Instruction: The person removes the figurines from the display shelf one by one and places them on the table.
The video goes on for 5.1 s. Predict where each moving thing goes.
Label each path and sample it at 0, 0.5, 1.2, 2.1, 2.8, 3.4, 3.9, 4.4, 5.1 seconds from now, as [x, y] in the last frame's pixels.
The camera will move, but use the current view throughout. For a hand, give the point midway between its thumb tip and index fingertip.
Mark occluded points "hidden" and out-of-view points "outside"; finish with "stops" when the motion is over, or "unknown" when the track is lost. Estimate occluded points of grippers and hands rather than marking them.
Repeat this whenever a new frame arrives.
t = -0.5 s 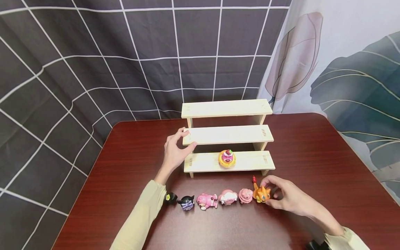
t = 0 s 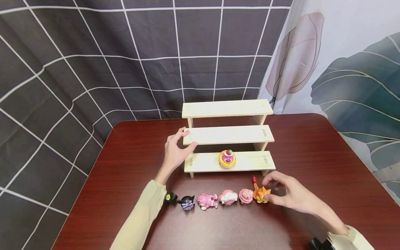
yellow tart figurine with pink bear topping: [227, 159] [227, 159] [227, 159] [228, 159] [227, 159] [228, 158] [228, 159] [232, 159] [240, 161]
right hand: [267, 193] [263, 176] [248, 160] [235, 154] [231, 154] [231, 155] [232, 156] [236, 156] [245, 158]

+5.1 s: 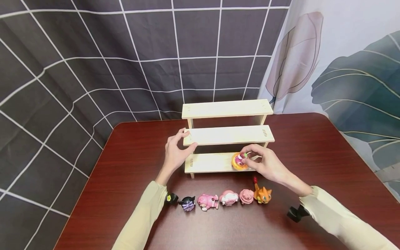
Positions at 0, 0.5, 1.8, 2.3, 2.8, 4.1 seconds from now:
yellow tart figurine with pink bear topping: [240, 161] [248, 163] [271, 173] [276, 177] [279, 181] [277, 190]
right hand: [245, 159] [253, 161] [277, 171] [283, 176] [285, 181] [283, 190]

